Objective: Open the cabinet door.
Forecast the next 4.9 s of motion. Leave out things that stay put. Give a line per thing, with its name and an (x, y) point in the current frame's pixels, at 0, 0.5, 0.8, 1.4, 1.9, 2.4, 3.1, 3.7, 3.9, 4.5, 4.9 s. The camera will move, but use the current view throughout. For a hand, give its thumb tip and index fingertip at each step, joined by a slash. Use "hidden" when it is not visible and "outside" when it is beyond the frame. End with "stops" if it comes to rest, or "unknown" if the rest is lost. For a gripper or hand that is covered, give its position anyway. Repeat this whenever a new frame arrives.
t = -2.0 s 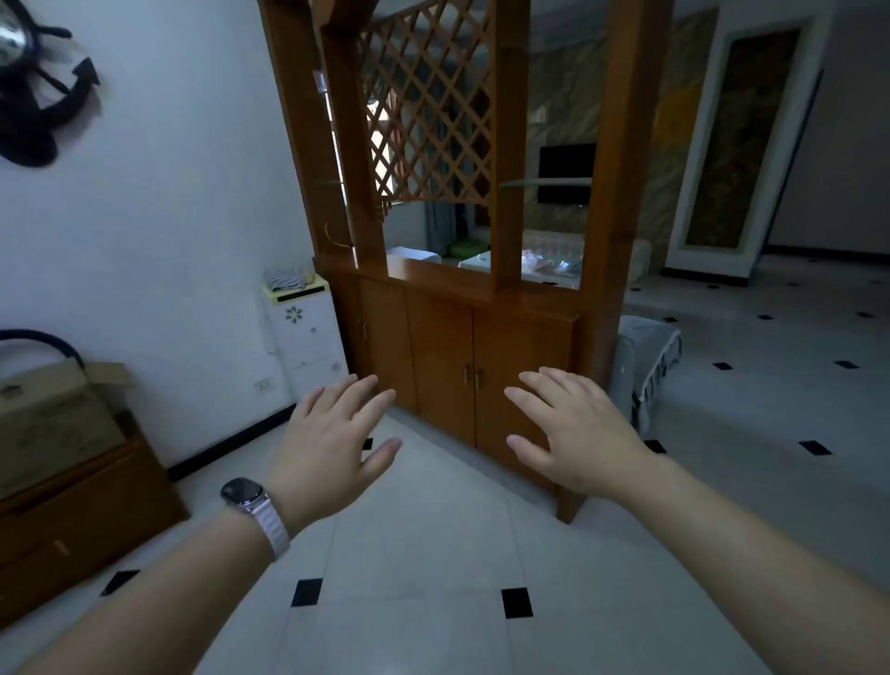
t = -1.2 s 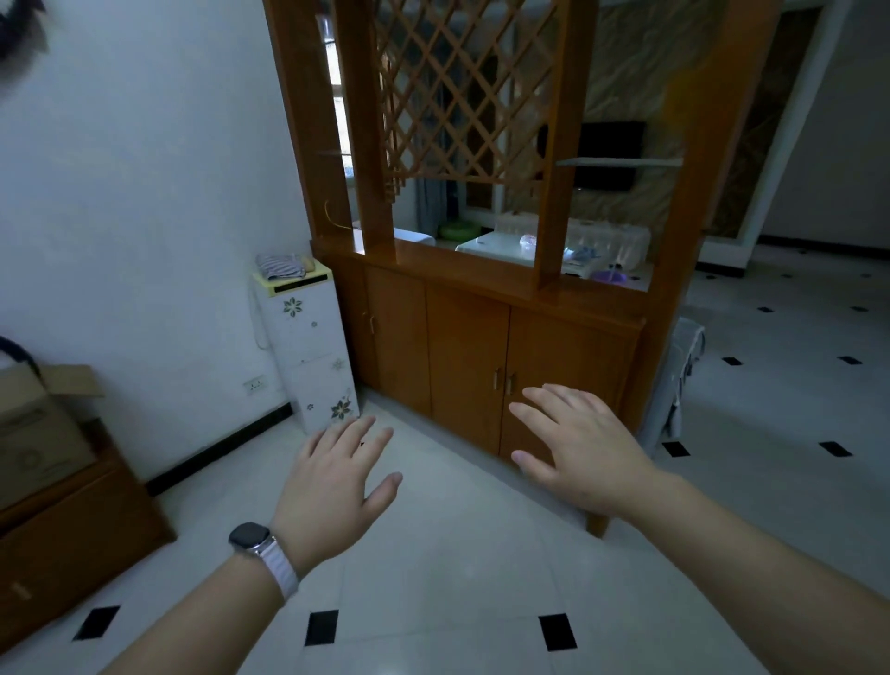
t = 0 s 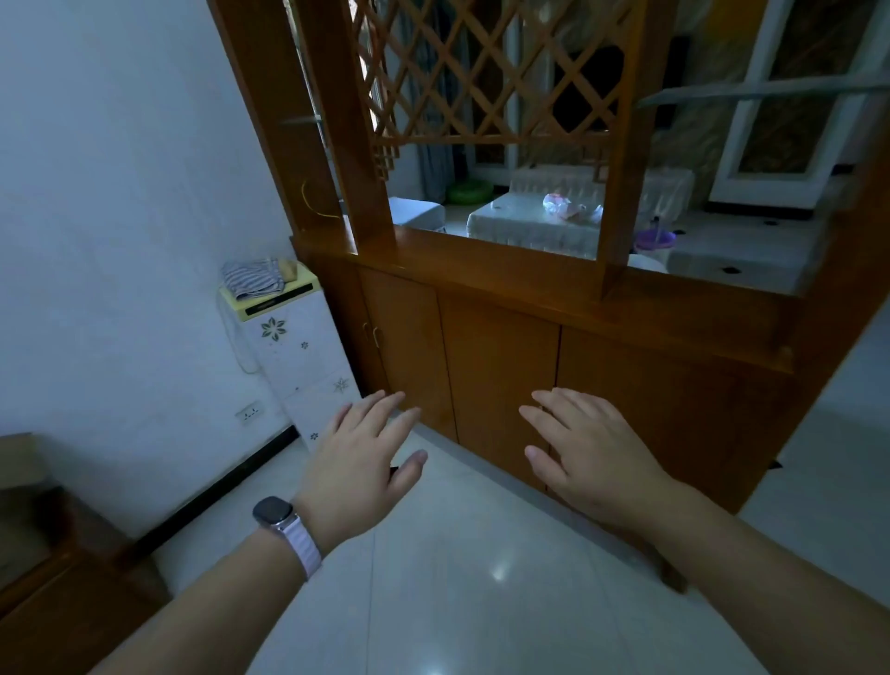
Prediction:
wooden cabinet door (left-hinged): (496, 383) (496, 383) (496, 383) (496, 383) (496, 383) (496, 383) (491, 372) (490, 386) (483, 385) (446, 384) (441, 392)
wooden cabinet door (right-hinged): (647, 425) (647, 425) (647, 425) (647, 425) (647, 425) (647, 425) (646, 429) (670, 452) (674, 469) (704, 515) (732, 526)
left hand: (420, 453)/(411, 420) (465, 390)/(462, 367) (470, 369)/(471, 353) (487, 350)/(495, 342) (524, 375)/(527, 376) (537, 410)/(535, 405) (541, 413)/(542, 414) (513, 436)/(513, 436) (498, 444)/(496, 442) (474, 451)/(464, 448) (458, 434)/(448, 432)
right hand: (528, 446)/(522, 407) (533, 389)/(531, 360) (525, 369)/(531, 353) (526, 354)/(542, 352) (550, 380)/(564, 383) (557, 412)/(566, 416) (557, 416)/(556, 421) (545, 444)/(546, 446) (545, 457)/(548, 458) (543, 494)/(558, 508) (560, 519)/(574, 531)

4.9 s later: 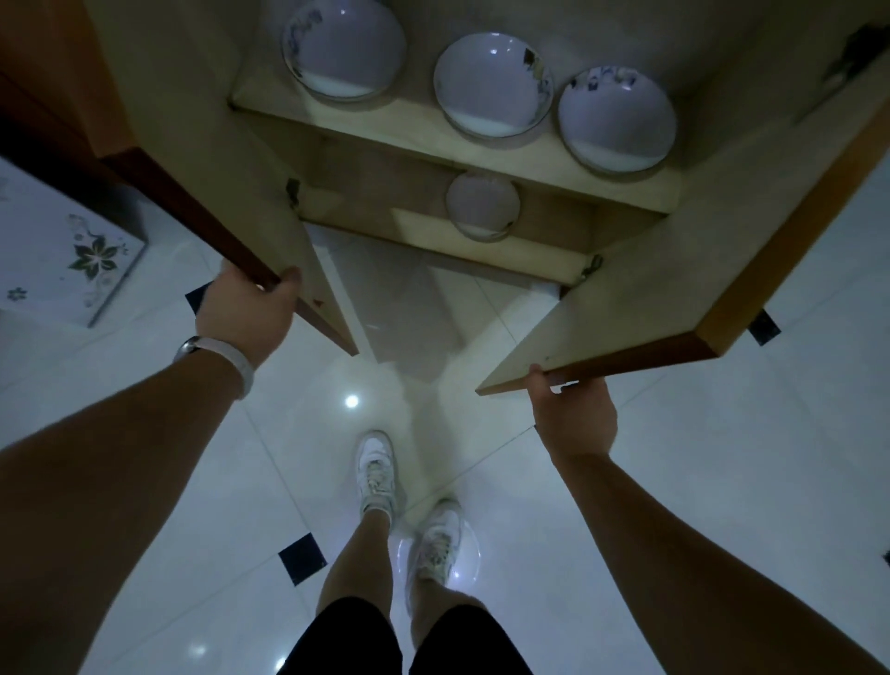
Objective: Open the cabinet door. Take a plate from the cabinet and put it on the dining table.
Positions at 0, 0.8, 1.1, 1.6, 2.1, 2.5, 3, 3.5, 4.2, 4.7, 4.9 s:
wooden cabinet door (left-hinged): (209, 156) (179, 124) (169, 138) (114, 107) stops
wooden cabinet door (right-hinged): (702, 257) (701, 291) (712, 291) (733, 312) stops
white plate with cartoon rim and "Life" lettering: (345, 47) (345, 47) (345, 47) (345, 47) (345, 47) (345, 47) (345, 47) (345, 47) (333, 33) (340, 43) (339, 44)
left hand: (291, 269)/(266, 265) (85, 190)/(3, 46) (31, 243)/(21, 119) (215, 220)/(220, 156) (210, 189)/(224, 162) (156, 176)/(168, 134) (188, 67)/(204, 64) (250, 47)/(257, 54) (298, 71)/(292, 68) (299, 69)/(295, 50) (294, 76)/(289, 57)
right hand: (535, 367)/(556, 374) outside outside (710, 331)/(742, 252) (493, 207)/(531, 170) (379, 138)/(414, 109) (362, 83)/(379, 57) (356, 59)/(377, 42) (370, 78)/(394, 84) (378, 81)/(391, 61) (381, 83)/(395, 58)

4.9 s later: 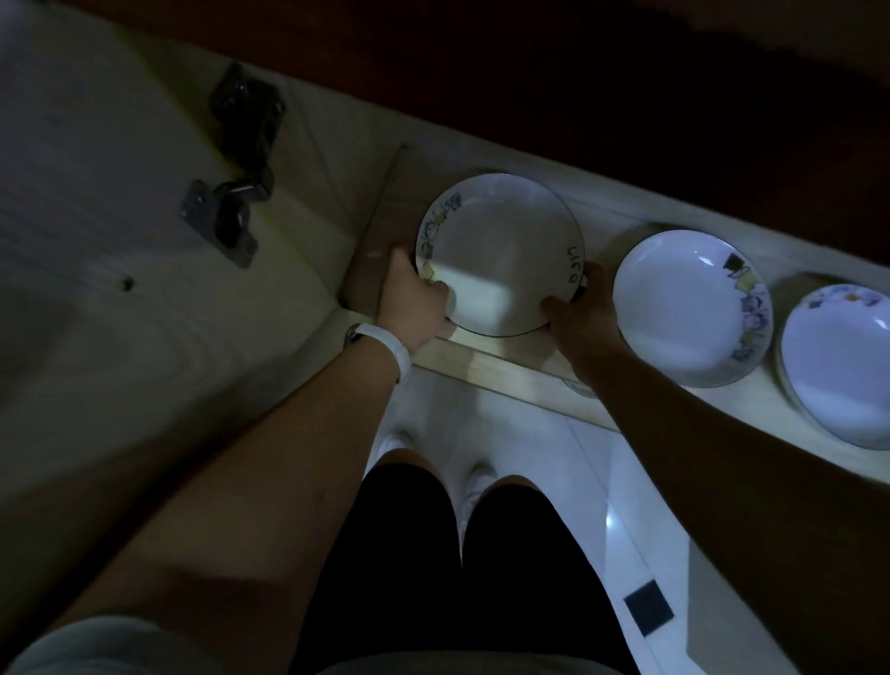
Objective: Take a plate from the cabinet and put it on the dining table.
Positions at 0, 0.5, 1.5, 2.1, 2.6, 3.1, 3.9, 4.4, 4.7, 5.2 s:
white plate with cartoon rim and "Life" lettering: (499, 255) (523, 346) hidden hidden hidden hidden hidden hidden hidden hidden
left hand: (434, 288)/(430, 265) (448, 392)/(438, 337) unknown
right hand: (548, 304)/(566, 268) (594, 396)/(611, 340) unknown

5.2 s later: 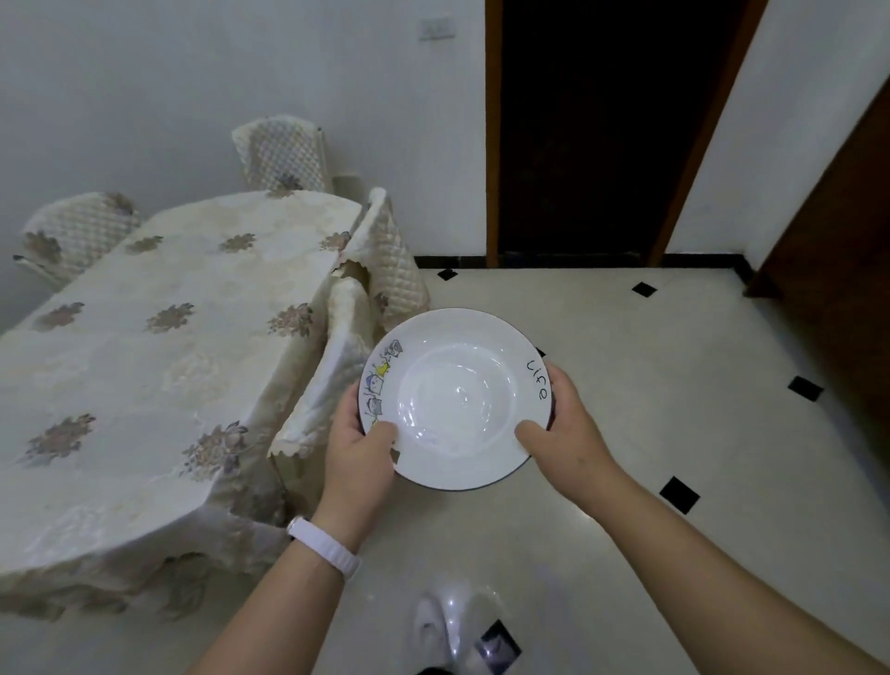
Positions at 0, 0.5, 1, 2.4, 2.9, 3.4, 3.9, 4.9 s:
white plate with cartoon rim and "Life" lettering: (456, 398) (465, 277) (461, 220) (398, 151) (319, 158) (287, 203) (288, 241) (289, 238)
left hand: (389, 433)/(385, 374) (418, 298)/(422, 259) (421, 238)/(419, 202) (379, 160)/(364, 148) (302, 180)/(287, 157) (281, 223)/(260, 206) (289, 254)/(268, 254) (293, 229)/(273, 234)
right hand: (524, 432)/(522, 366) (508, 298)/(511, 257) (498, 235)/(500, 202) (428, 158)/(418, 139) (348, 155)/(336, 143) (315, 196)/(294, 186) (309, 230)/(291, 227) (304, 210)/(294, 216)

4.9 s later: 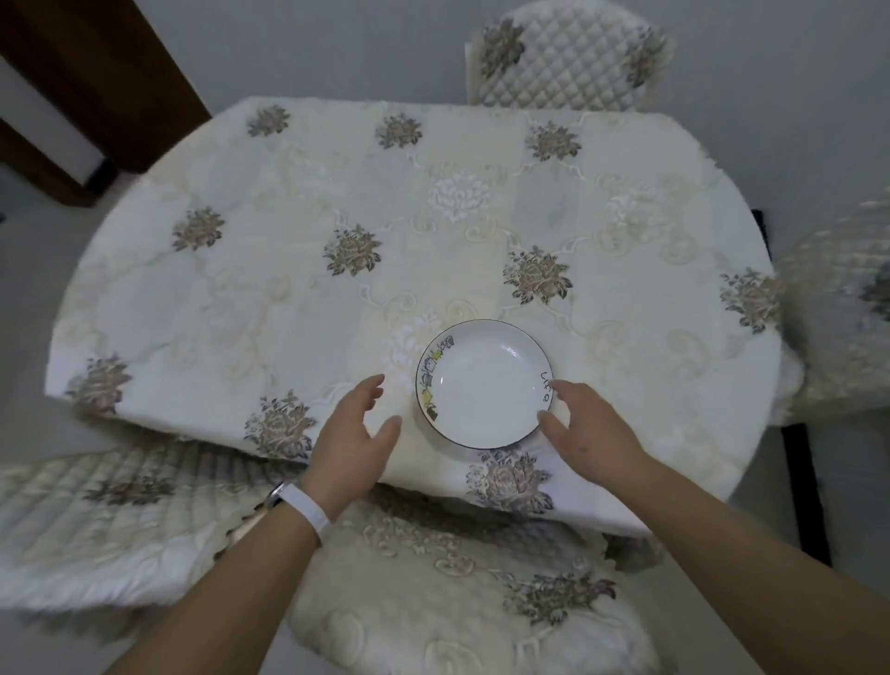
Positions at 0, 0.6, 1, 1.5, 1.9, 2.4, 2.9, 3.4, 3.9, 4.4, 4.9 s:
left hand: (396, 417)/(384, 376) (259, 537)/(251, 487) outside outside unknown
right hand: (542, 411)/(551, 382) (358, 495)/(362, 446) outside/(171, 638) outside outside outside outside outside outside outside outside

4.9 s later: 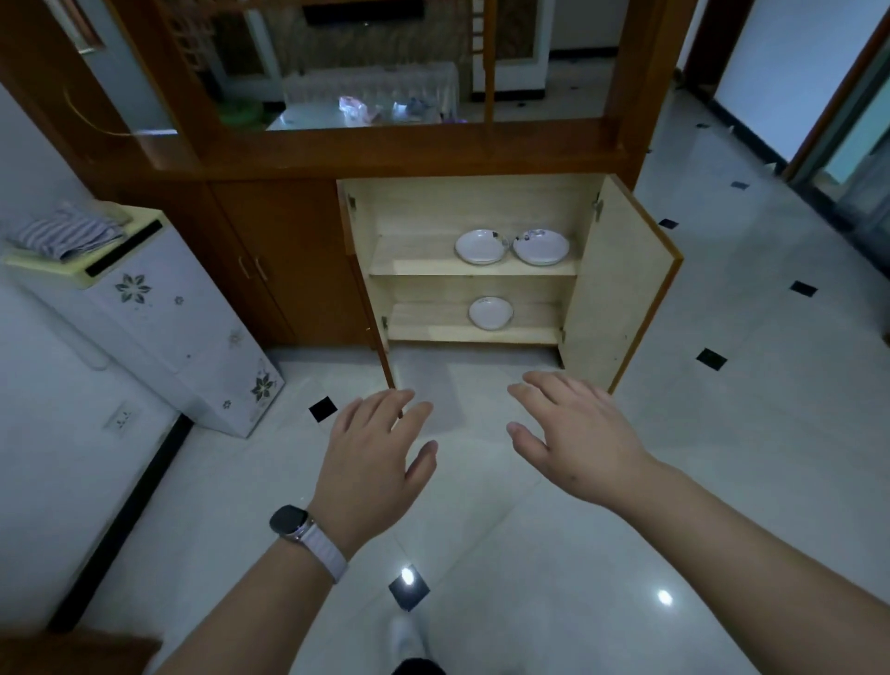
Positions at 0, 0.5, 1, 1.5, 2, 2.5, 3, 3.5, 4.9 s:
white plate with cartoon rim: (481, 246) (481, 246) (481, 246) (481, 246) (481, 246) (481, 246) (482, 247) (482, 252) (562, 196)
left hand: (428, 444)/(422, 413) (403, 299)/(406, 287) (428, 248)/(433, 238) (469, 214)/(469, 211) (466, 223)/(464, 223) (459, 248)/(457, 248) (463, 248)/(459, 249) (461, 252)/(460, 246) (530, 189)/(543, 168)
right hand: (515, 425)/(517, 394) (462, 291)/(477, 284) (474, 239)/(487, 235) (508, 213)/(512, 212) (508, 216)/(512, 220) (496, 246)/(500, 245) (498, 252)/(505, 255) (495, 255)/(499, 252) (579, 208)/(595, 187)

